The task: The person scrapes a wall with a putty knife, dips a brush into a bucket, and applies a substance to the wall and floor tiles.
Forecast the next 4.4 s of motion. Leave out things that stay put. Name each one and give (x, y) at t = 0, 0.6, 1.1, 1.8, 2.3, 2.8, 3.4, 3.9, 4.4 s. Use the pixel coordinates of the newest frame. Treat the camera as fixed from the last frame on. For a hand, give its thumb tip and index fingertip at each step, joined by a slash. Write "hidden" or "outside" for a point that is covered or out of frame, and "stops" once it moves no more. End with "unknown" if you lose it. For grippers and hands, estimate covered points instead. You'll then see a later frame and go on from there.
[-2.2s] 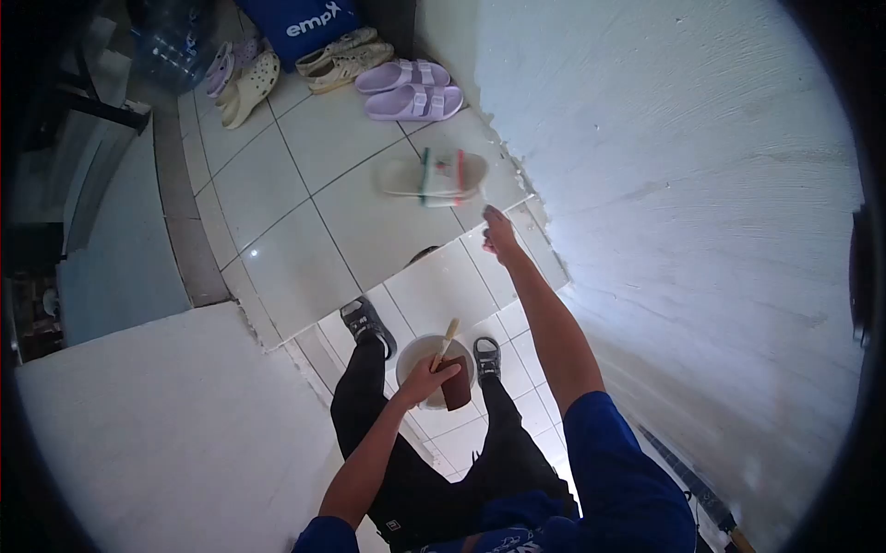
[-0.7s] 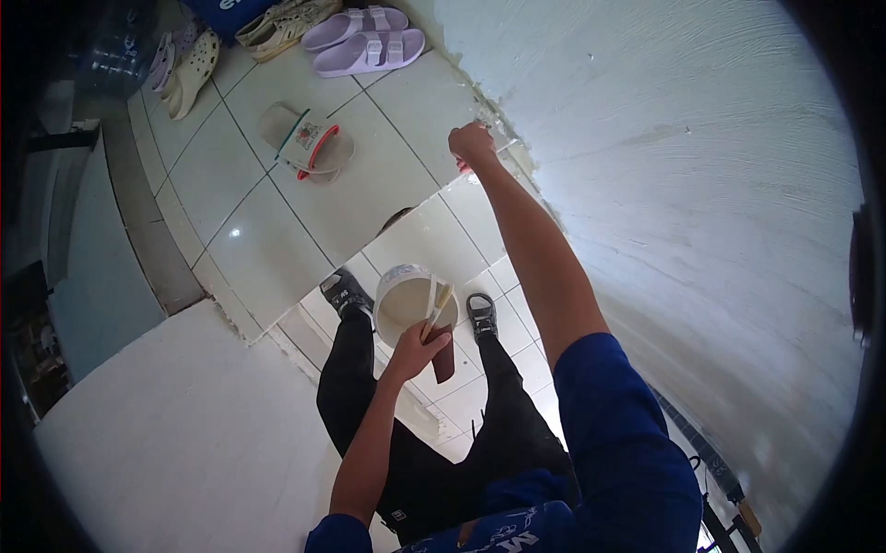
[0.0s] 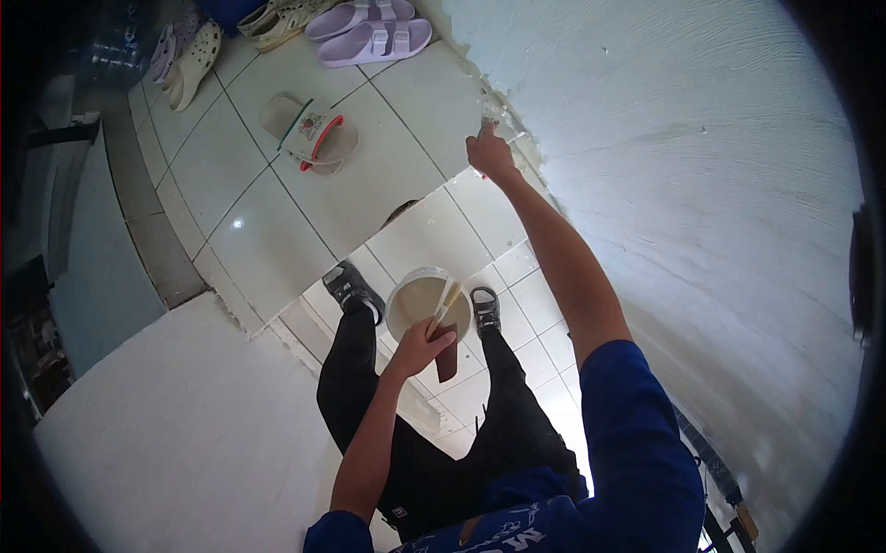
metal putty knife: (489, 122) (487, 130) (481, 126) (476, 117) (458, 122) (451, 96) (441, 97) (474, 135) (620, 143)
white plastic bucket: (426, 307) (425, 309) (425, 307) (430, 308) (419, 303) (423, 304) (402, 288) (407, 306) (405, 299)
left hand: (451, 336)/(445, 331) (452, 335)/(444, 331) (452, 335)/(446, 331) (453, 335)/(447, 330) (452, 335)/(444, 332) (447, 336)/(441, 332) (435, 328)/(426, 324) (437, 329)/(431, 323) (441, 330)/(434, 324)
right hand: (472, 141)/(494, 128) (472, 149)/(494, 131) (466, 136)/(491, 125) (456, 121)/(486, 122) (440, 127)/(472, 119) (428, 99)/(459, 94) (431, 89)/(463, 97) (485, 159)/(497, 148) (633, 190)/(644, 168)

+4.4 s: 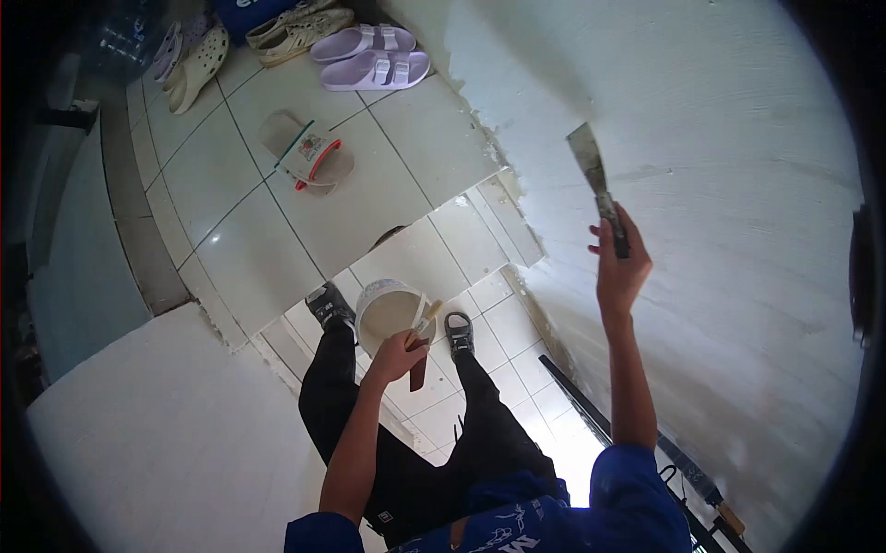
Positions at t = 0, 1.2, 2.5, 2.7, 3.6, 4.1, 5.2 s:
metal putty knife: (597, 182) (648, 224) (761, 52) hidden hidden hidden hidden
white plastic bucket: (393, 318) (417, 337) (308, 310) (232, 305) (151, 299) (154, 283) (148, 284)
wooden-handled paintbrush: (424, 322) (443, 335) (326, 288) (231, 262) (110, 241) (135, 241) (136, 243)
brown sandpaper piece: (418, 368) (434, 379) (332, 375) (258, 368) (149, 323) (158, 318) (156, 320)
left hand: (427, 348)/(419, 342) (445, 362)/(435, 354) (338, 348)/(336, 336) (246, 327)/(250, 319) (129, 273)/(131, 287) (146, 276)/(151, 283) (147, 286)/(154, 288)
right hand: (606, 223)/(617, 204) (655, 266)/(666, 247) (796, 131)/(795, 139) unknown

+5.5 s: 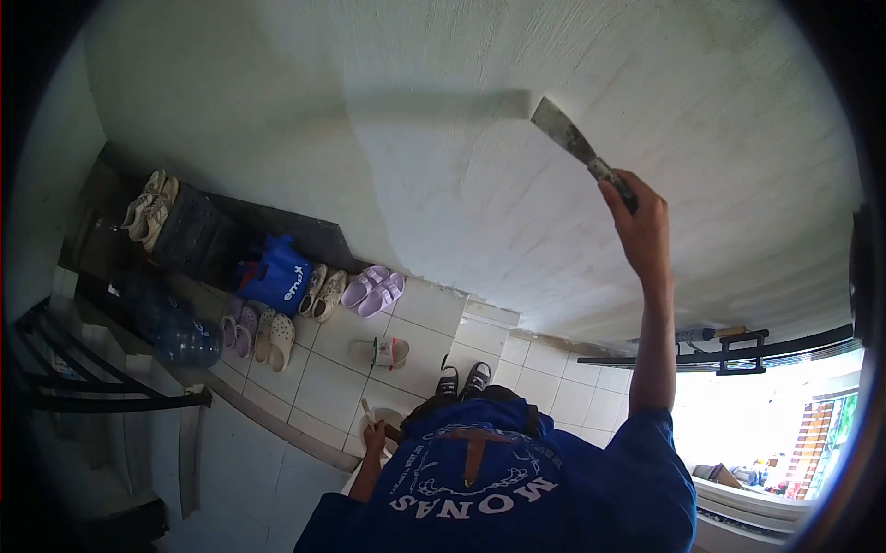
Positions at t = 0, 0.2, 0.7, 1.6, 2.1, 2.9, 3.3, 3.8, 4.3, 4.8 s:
metal putty knife: (581, 149) (529, 128) (563, 142) (638, 150) (677, 135) outside outside outside outside (408, 25)
white plastic bucket: (383, 427) (384, 421) (381, 407) (383, 410) (386, 400) (384, 409) (386, 419) (390, 436) stops
wooden-handled paintbrush: (370, 415) (370, 411) (367, 394) (373, 396) (375, 383) (374, 393) (375, 402) (376, 421) (369, 415) (369, 415)
brown sandpaper piece: (392, 434) (393, 431) (391, 416) (392, 417) (391, 406) (396, 416) (399, 424) (403, 436) (396, 432) (397, 431)
left hand: (384, 422)/(382, 424) (384, 419)/(383, 422) (382, 404)/(380, 408) (387, 403)/(384, 407) (386, 393)/(382, 394) (389, 405)/(386, 406) (389, 413)/(385, 414) (391, 426)/(391, 429) (384, 422)/(383, 424) (382, 421)/(381, 423)
right hand: (606, 186)/(612, 182) (561, 155)/(570, 153) (595, 175)/(603, 177) (667, 186)/(668, 184) (703, 172)/(706, 169) (670, 31)/(688, 56) outside outside outside/(442, 2) (442, 48)/(483, 61)

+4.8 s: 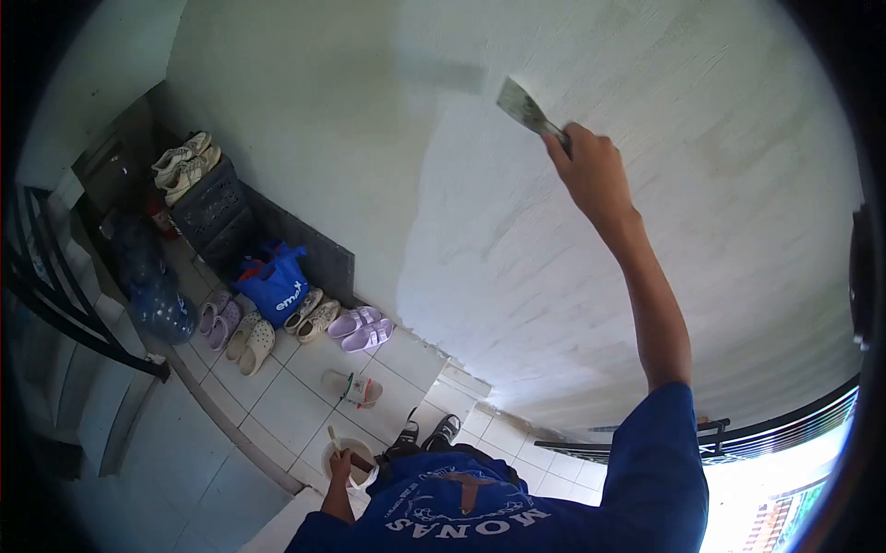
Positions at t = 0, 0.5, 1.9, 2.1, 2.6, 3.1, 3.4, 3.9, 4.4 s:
metal putty knife: (532, 115) (517, 216) (506, 374) (563, 390) (541, 327) (603, 378) (640, 362) (635, 354) (626, 349)
white plastic bucket: (350, 462) (351, 463) (349, 459) (353, 451) (385, 423) (402, 422) (414, 424) (414, 427) (410, 438)
wooden-handled paintbrush: (335, 441) (337, 447) (334, 448) (342, 439) (370, 409) (388, 409) (407, 402) (405, 411) (399, 423)
brown sandpaper piece: (360, 463) (362, 469) (350, 471) (354, 463) (381, 437) (401, 437) (409, 438) (411, 446) (408, 454)
left hand: (348, 450)/(345, 452) (353, 458)/(349, 460) (350, 460)/(347, 462) (355, 453)/(352, 454) (381, 421)/(373, 422) (401, 422)/(395, 422) (413, 423)/(405, 424) (413, 428)/(406, 429) (410, 440)/(402, 442)
right hand: (550, 140)/(569, 158) (531, 246)/(538, 248) (514, 391)/(516, 383) (572, 405)/(575, 396) (548, 344)/(549, 337) (608, 394)/(611, 385) (644, 381)/(646, 373) (638, 373)/(640, 367) (630, 367)/(634, 359)

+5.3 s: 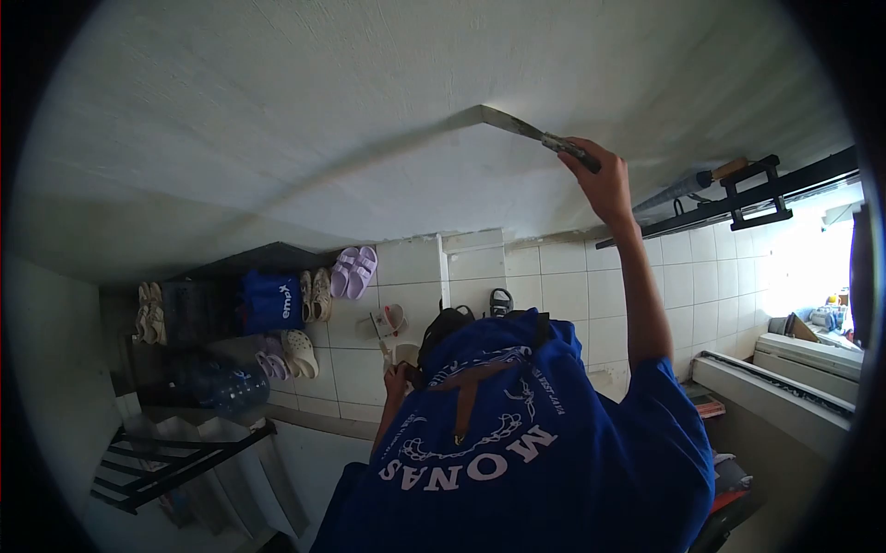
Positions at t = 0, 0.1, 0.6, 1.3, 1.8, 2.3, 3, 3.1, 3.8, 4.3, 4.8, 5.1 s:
metal putty knife: (537, 134) (500, 135) (525, 231) (538, 183) (548, 264) (553, 253) (515, 221) (511, 221) (529, 227) (515, 227) (512, 220) (511, 218)
white plastic bucket: (404, 359) (405, 359) (399, 364) (377, 372) (378, 338) (441, 272) (520, 318) (522, 325) (520, 304) (519, 316) (518, 309) (515, 317)
wooden-handled paintbrush: (386, 355) (387, 353) (382, 361) (351, 372) (358, 331) (407, 263) (514, 297) (517, 298) stops
brown sandpaper piece: (413, 375) (413, 374) (408, 381) (372, 395) (374, 363) (440, 288) (536, 313) (538, 315) (541, 316) (540, 323) (538, 322) (534, 327)
left hand: (405, 362)/(404, 365) (407, 364)/(404, 366) (397, 368)/(396, 373) (367, 381)/(364, 385) (369, 345)/(367, 347) (428, 273)/(426, 276) (527, 303)/(527, 308) (529, 303)/(531, 308) (535, 305)/(534, 306) (535, 310)/(531, 313) stops
right hand: (564, 155)/(568, 142) (529, 154)/(533, 139) (544, 241)/(547, 230) (555, 198)/(556, 187) (551, 282)/(553, 283) (570, 264)/(570, 257) (529, 231)/(528, 224) (525, 232)/(524, 225) (544, 236)/(542, 228) (529, 237)/(528, 229) (526, 230)/(525, 222) (525, 228)/(525, 222)

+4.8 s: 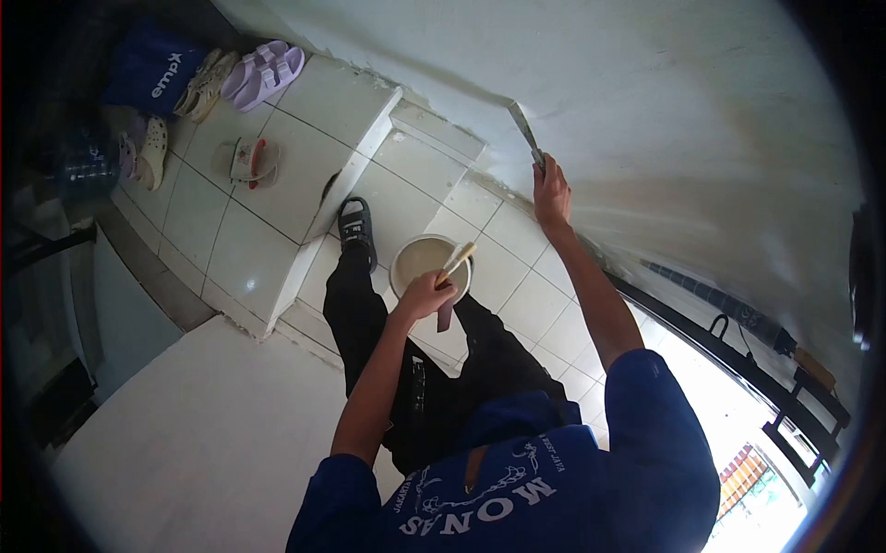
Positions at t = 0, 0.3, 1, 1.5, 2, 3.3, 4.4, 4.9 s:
metal putty knife: (529, 137) (529, 134) (525, 142) (527, 140) (521, 134) (527, 139) (511, 118) (528, 140)
white plastic bucket: (429, 271) (417, 279) (414, 272) (412, 262) stops
brown sandpaper piece: (444, 314) (434, 316) (430, 314) (424, 308) stops
left hand: (454, 290)/(448, 289) (445, 291)/(437, 289) (440, 288)/(435, 287) (435, 284)/(431, 283) (433, 284)/(428, 282) (435, 284)/(431, 281) stops
right hand: (538, 169)/(546, 157) (537, 166)/(545, 156) (531, 171)/(540, 163) (530, 165)/(537, 168) (523, 162)/(530, 164) (528, 159)/(538, 165) (519, 143)/(529, 147) (527, 163)/(535, 166)

